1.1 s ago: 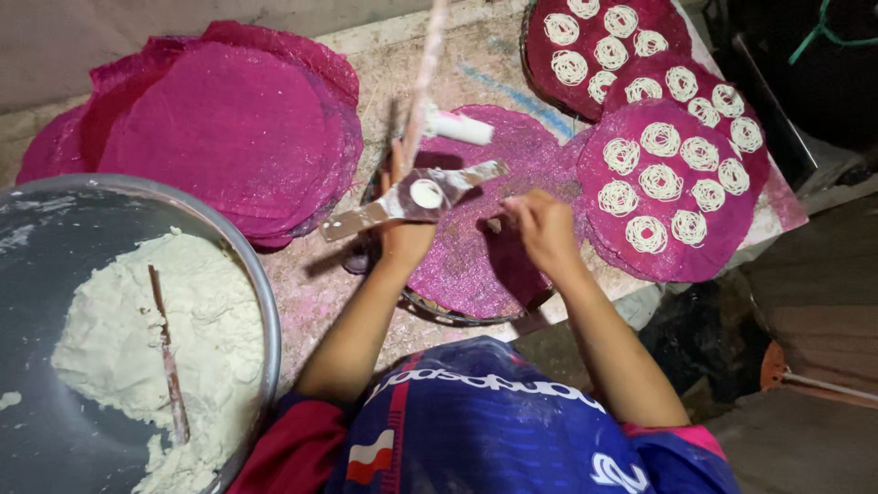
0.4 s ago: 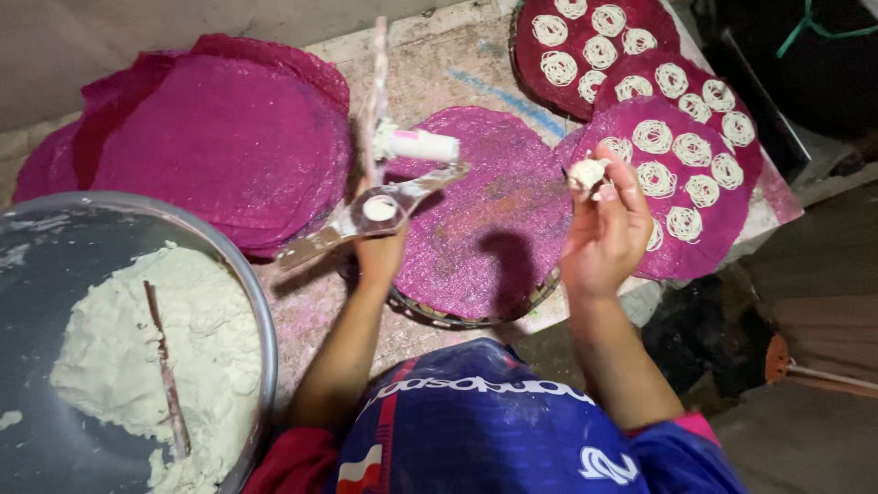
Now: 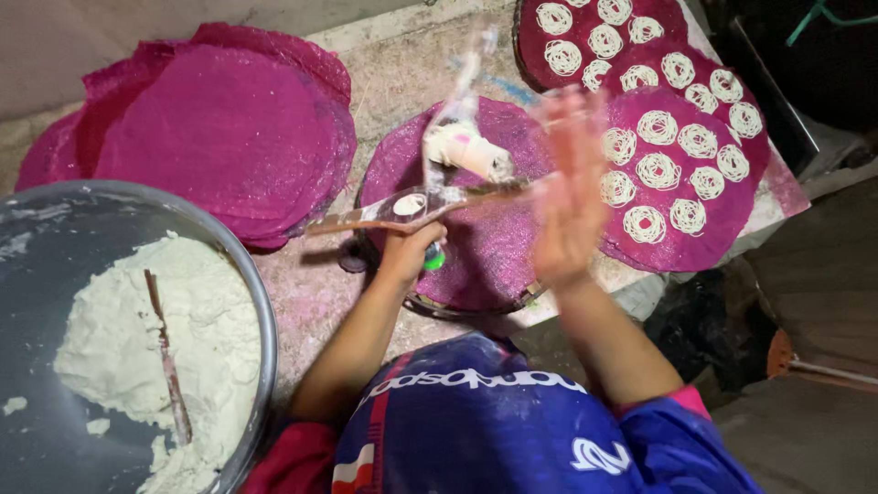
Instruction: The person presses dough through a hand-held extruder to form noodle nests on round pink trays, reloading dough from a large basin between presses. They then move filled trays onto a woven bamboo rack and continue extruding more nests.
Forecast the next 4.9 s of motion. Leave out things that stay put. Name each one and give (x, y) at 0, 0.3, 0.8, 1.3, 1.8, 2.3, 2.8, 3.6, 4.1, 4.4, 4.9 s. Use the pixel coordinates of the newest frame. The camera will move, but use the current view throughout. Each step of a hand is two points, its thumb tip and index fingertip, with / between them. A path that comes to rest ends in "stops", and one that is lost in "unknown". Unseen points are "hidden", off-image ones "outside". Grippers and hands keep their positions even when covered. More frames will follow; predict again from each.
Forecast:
wooden-handled dough extruder: (423, 192) (555, 250) (559, 254) (671, 217) (780, 236) (719, 240) (561, 231) (494, 237) (501, 227) (500, 210) (510, 198)
round pink mesh sheet: (464, 206) (464, 206) (464, 206) (468, 195) (472, 193) (493, 187) (467, 199) stops
left hand: (445, 234)/(450, 216) (523, 285)/(537, 259) (556, 288)/(560, 245) (525, 282)/(517, 241) (523, 227)/(521, 222) (391, 166)/(389, 139) (401, 178)/(384, 143) (380, 171)/(396, 168) (380, 160)/(398, 163) (384, 149)/(425, 148) (428, 253)/(417, 216)
right hand: (509, 191)/(540, 135) (676, 196)/(594, 153) (599, 283)/(619, 199) (671, 315)/(644, 247) (731, 332)/(719, 253) (667, 333)/(669, 260) (609, 287)/(564, 266) (553, 248)/(554, 293) (557, 241)/(567, 286) (554, 227)/(552, 253) (556, 220)/(542, 229)

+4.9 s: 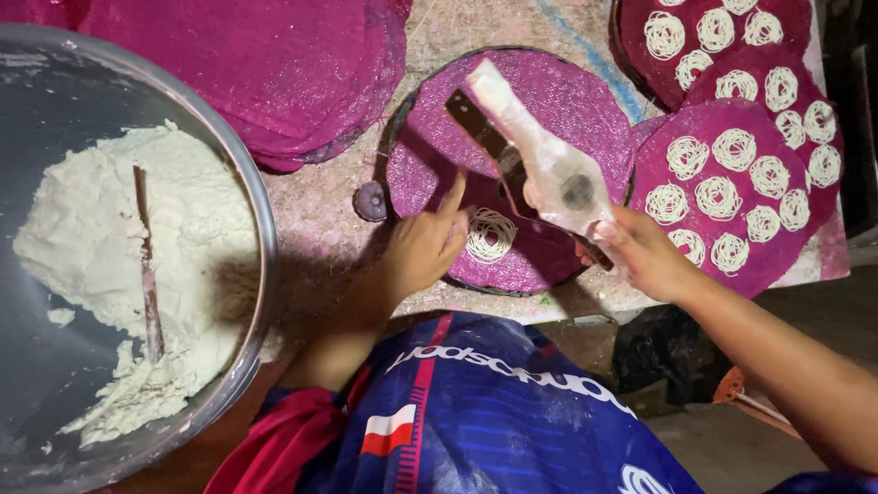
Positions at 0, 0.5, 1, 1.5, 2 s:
wooden-handled dough extruder: (560, 185) (505, 162) (477, 140) (479, 125) (492, 125)
left hand: (453, 219)/(451, 175) (346, 72)/(391, 73) (333, 70)/(367, 78) (337, 60)/(379, 53) (393, 151)/(400, 126)
right hand: (604, 226)/(580, 227) (557, 176)/(545, 231) (525, 159)/(535, 191) (532, 141)/(535, 172) (539, 145)/(536, 169)

